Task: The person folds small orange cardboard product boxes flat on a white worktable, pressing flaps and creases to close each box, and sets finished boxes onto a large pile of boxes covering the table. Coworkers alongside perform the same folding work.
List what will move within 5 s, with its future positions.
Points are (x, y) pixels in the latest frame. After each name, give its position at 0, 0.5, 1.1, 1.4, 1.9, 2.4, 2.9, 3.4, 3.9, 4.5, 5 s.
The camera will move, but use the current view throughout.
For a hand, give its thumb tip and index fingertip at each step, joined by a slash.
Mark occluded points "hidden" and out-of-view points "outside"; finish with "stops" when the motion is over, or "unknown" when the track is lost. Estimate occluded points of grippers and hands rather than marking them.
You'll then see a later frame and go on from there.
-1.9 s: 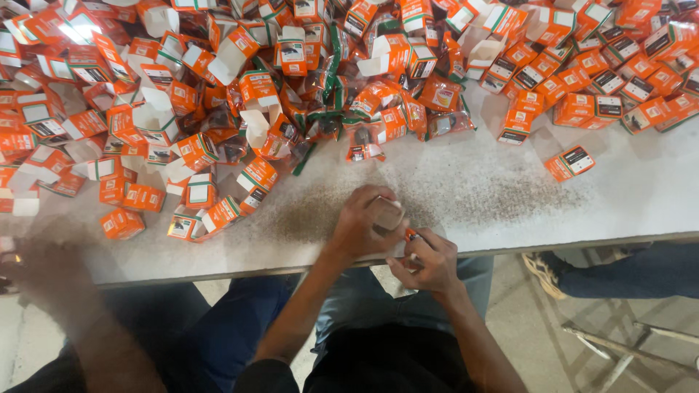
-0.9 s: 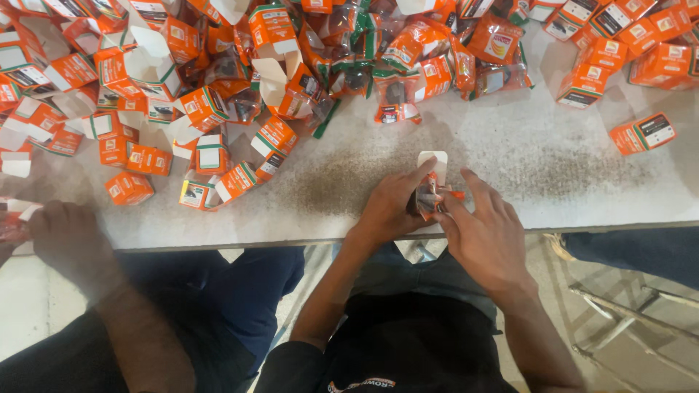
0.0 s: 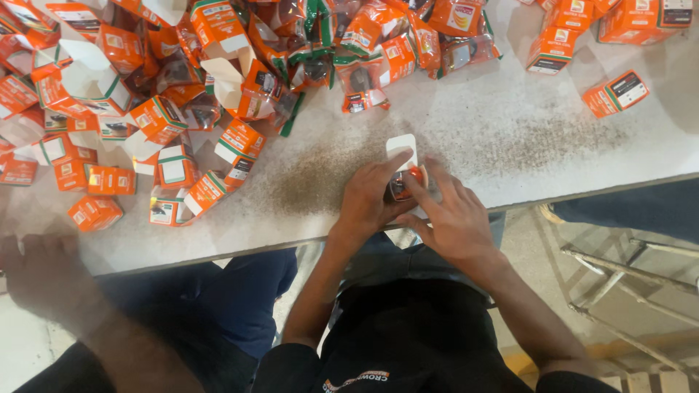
small orange cardboard box: (403, 181) (402, 174) (405, 167) (407, 165) (403, 179) (403, 181) (403, 180) (403, 181) (516, 55) stops
orange and clear plastic packet: (362, 86) (362, 86) (362, 86) (362, 86) (362, 86) (362, 86) (362, 86) (362, 86) (368, 80) (406, 182) (403, 188)
left hand: (417, 198)/(408, 153) (405, 193)/(389, 165) (400, 191)/(402, 157) (396, 190)/(404, 168) (393, 195)/(384, 188) (400, 201)/(390, 190) (401, 208)/(391, 194) (397, 204)/(394, 196) (370, 110)/(359, 63) (373, 38)/(357, 23) outside
right hand: (400, 220)/(409, 177) (406, 203)/(412, 164) (412, 189)/(411, 161) (412, 190)/(410, 165) (416, 192)/(414, 182) (413, 194)/(408, 173) (416, 195)/(411, 186) (411, 204)/(408, 190) (434, 159)/(434, 138) (388, 177)/(384, 163) (376, 186)/(382, 181)

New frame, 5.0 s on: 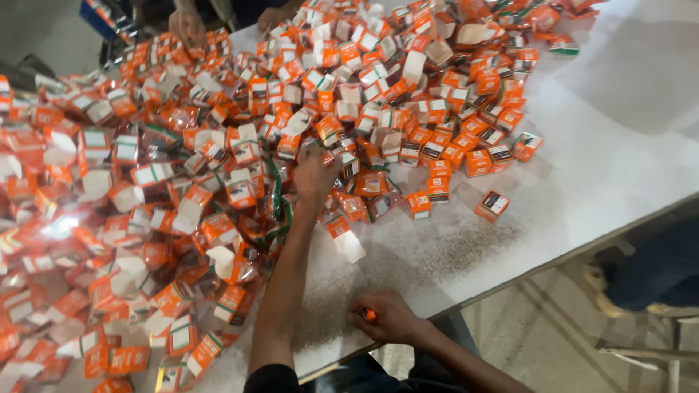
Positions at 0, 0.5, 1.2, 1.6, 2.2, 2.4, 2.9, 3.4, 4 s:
small orange cardboard box: (328, 159) (330, 293) (343, 303) (339, 311) (359, 316) (359, 302) (361, 289) (367, 293) (371, 296)
orange and clear plastic packet: (368, 314) (367, 311) (370, 306) (372, 307) (383, 306) (396, 330) (367, 305) stops
left hand: (338, 157)/(324, 150) (339, 309)/(339, 291) (350, 301)/(321, 273) (348, 307)/(338, 303) (376, 316)/(355, 312) (378, 308)/(359, 298) (381, 310)/(364, 278) (387, 311)/(363, 276) (392, 316)/(371, 275)
right hand: (351, 319)/(356, 314) (353, 321)/(352, 300) (355, 314)/(355, 296) (359, 304)/(353, 292) (388, 311)/(376, 284) (398, 326)/(380, 304) (363, 300)/(367, 286) (362, 298)/(366, 283) (390, 318)/(375, 287)

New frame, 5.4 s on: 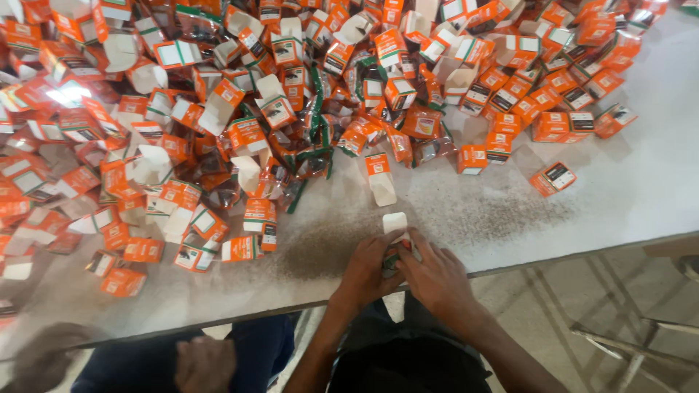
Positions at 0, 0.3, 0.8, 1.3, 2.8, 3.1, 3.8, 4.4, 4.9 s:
small orange cardboard box: (394, 249) (392, 254) (393, 257) (394, 248) (392, 247) (390, 245) (390, 243) (526, 166) (526, 166)
small orange cardboard box: (379, 174) (379, 174) (379, 174) (379, 174) (379, 174) (379, 174) (379, 174) (377, 171) (371, 225)
orange and clear plastic packet: (400, 146) (400, 146) (400, 146) (400, 146) (400, 146) (400, 146) (400, 146) (400, 146) (390, 135)
left hand: (404, 272)/(399, 233) (406, 276)/(400, 235) (401, 271)/(384, 238) (399, 268)/(383, 239) (391, 261)/(383, 254) (389, 262)/(386, 255) (396, 264)/(383, 256) (376, 196)/(376, 162) (377, 230)/(374, 219)
right hand: (400, 271)/(401, 245) (394, 284)/(402, 250) (383, 289)/(396, 252) (398, 267)/(411, 236) (405, 260)/(400, 246) (402, 254)/(397, 238) (403, 256)/(396, 247) (406, 244)/(415, 220) (392, 159)/(389, 133)

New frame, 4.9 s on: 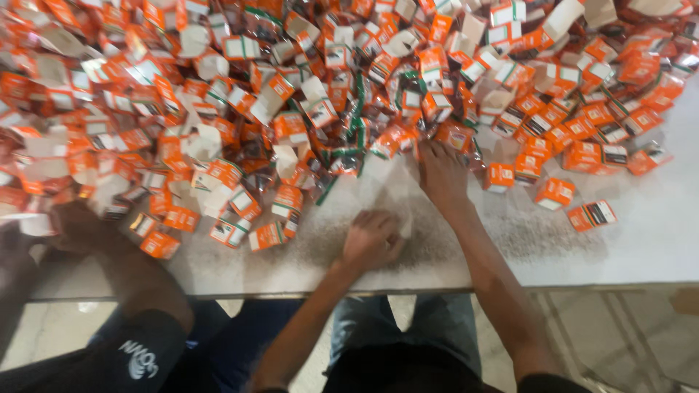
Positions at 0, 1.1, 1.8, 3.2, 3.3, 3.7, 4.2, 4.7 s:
small orange cardboard box: (395, 227) (414, 237) (415, 247) (414, 244) (413, 246) (411, 247) (404, 248) (406, 250)
orange and clear plastic packet: (424, 147) (438, 246) (420, 258) (416, 251) (415, 249) (411, 254) hidden hidden
left hand: (398, 237)/(397, 226) (421, 265)/(415, 234) (425, 276)/(422, 229) (419, 267)/(418, 228) (419, 271)/(417, 228) (412, 271)/(405, 231) (399, 245)/(397, 236) (398, 269)/(405, 244)
right hand: (421, 171)/(422, 146) (423, 246)/(438, 225) (416, 279)/(418, 240) (413, 264)/(416, 240) (415, 276)/(412, 252) (401, 278)/(413, 248) (412, 263)/(427, 248) (404, 275)/(417, 250)

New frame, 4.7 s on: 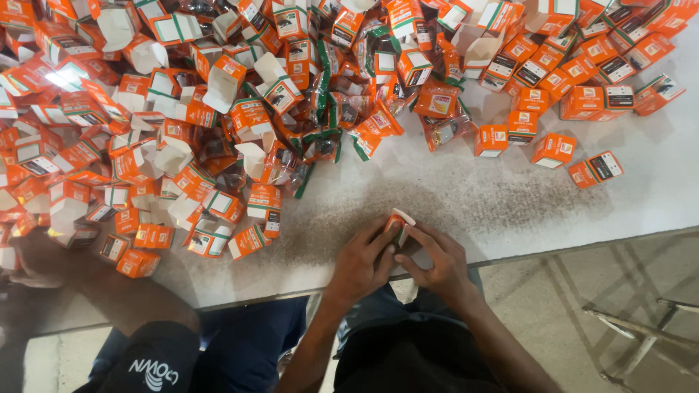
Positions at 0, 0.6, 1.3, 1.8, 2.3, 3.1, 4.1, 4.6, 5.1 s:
small orange cardboard box: (398, 228) (397, 235) (394, 231) (398, 232) (505, 156) stops
small orange cardboard box: hidden hidden hidden hidden hidden (411, 52) (397, 230) (403, 228) (408, 240)
orange and clear plastic packet: (375, 130) (375, 130) (375, 130) (375, 130) (380, 119) (423, 278) (424, 239) (407, 249) (406, 251)
left hand: (391, 249)/(396, 223) (394, 250)/(397, 236) (396, 245)/(396, 232) (402, 250)/(396, 241) (369, 154)/(386, 126) (425, 64)/(406, 53) (415, 253)/(396, 204) (420, 263)/(404, 203) (419, 264)/(411, 219)
right hand: (399, 254)/(409, 227) (406, 245)/(405, 233) (406, 240)/(403, 226) (406, 250)/(405, 240) (417, 206)/(418, 184) (417, 255)/(417, 257) (409, 248)/(436, 221) (414, 264)/(406, 225) (409, 267)/(424, 244)

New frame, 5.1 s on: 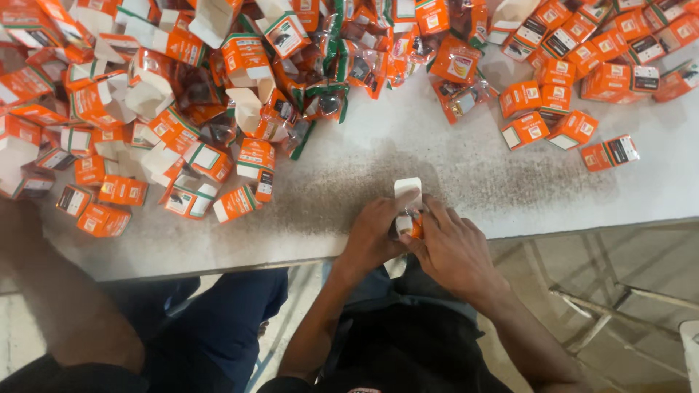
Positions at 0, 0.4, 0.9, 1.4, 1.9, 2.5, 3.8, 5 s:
small orange cardboard box: (407, 214) (408, 213) (408, 211) (412, 218) (411, 209) (408, 214) (410, 212) (465, 176)
small orange cardboard box: (252, 114) (252, 114) (252, 114) (252, 114) (252, 114) (252, 114) (252, 114) (302, 148)
left hand: (415, 239)/(414, 192) (419, 241)/(413, 193) (415, 233)/(410, 190) (409, 236)/(388, 199) (399, 232)/(401, 205) (390, 233)/(393, 226) (397, 235)/(394, 227) (348, 184)/(339, 180)
right hand: (406, 241)/(423, 219) (409, 235)/(411, 217) (411, 223)/(412, 209) (399, 249)/(410, 213) (403, 234)/(406, 211) (408, 236)/(408, 219) (412, 228)/(408, 218) (360, 218)/(368, 179)

